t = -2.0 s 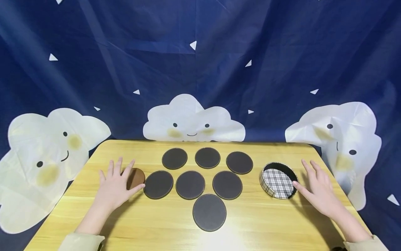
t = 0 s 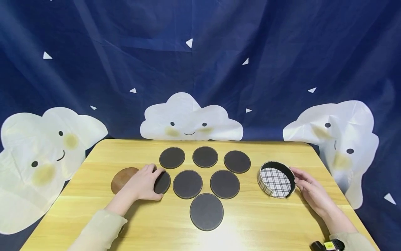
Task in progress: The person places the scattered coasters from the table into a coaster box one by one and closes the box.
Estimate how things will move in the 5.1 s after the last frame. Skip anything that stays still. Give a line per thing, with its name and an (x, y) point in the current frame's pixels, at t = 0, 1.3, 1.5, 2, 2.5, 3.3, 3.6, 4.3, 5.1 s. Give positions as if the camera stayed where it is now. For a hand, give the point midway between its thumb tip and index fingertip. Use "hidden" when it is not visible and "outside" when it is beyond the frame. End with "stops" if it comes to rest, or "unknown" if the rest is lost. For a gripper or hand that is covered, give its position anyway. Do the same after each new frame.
black round coaster: (157, 183) (197, 166) (208, 164) (240, 164) (269, 171) (280, 178) (280, 181) (275, 182) (275, 182)
left hand: (161, 183) (202, 168) (213, 167) (244, 168) (274, 176) (285, 184) (285, 187) (281, 178) (247, 159)

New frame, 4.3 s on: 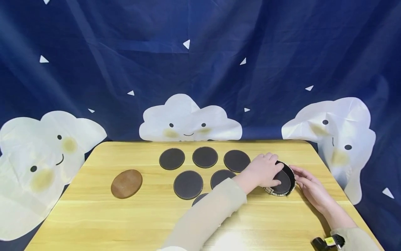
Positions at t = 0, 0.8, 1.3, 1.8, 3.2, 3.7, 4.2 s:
left hand: (281, 176) (247, 158) (219, 152) (195, 151) (180, 157) (182, 160) unknown

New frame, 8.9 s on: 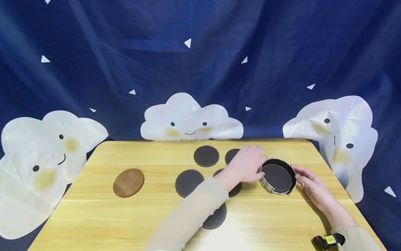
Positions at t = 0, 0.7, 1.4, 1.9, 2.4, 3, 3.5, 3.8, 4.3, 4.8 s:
black round coaster: (189, 183) (189, 183) (189, 183) (189, 183) (190, 183) (190, 183) (188, 183) (188, 183) (191, 179) (204, 173)
left hand: (265, 166) (233, 165) (209, 174) (202, 182) (201, 185) (199, 185) (197, 188) (196, 187) (200, 183) (212, 177)

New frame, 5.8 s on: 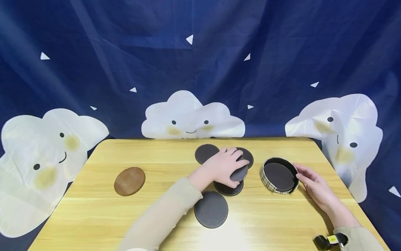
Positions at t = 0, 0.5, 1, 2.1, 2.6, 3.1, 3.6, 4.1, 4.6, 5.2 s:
black round coaster: (233, 169) (253, 168) (269, 170) (285, 175) (282, 176) stops
left hand: (243, 174) (262, 173) (278, 176) (295, 181) (292, 182) (285, 176) (272, 169) (248, 163) (228, 157) (218, 155)

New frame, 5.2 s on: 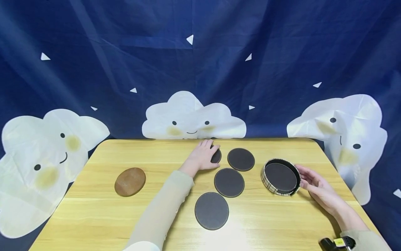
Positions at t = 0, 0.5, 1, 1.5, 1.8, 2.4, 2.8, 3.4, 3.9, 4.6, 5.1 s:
black round coaster: (209, 155) (209, 155) (209, 155) (208, 154) (212, 152) (227, 153) (245, 157) (266, 164) (280, 170) (286, 176) (283, 177)
left hand: (219, 155) (219, 155) (218, 156) (217, 155) (221, 154) (236, 156) (255, 160) (276, 168) (290, 175) (297, 182) (296, 182)

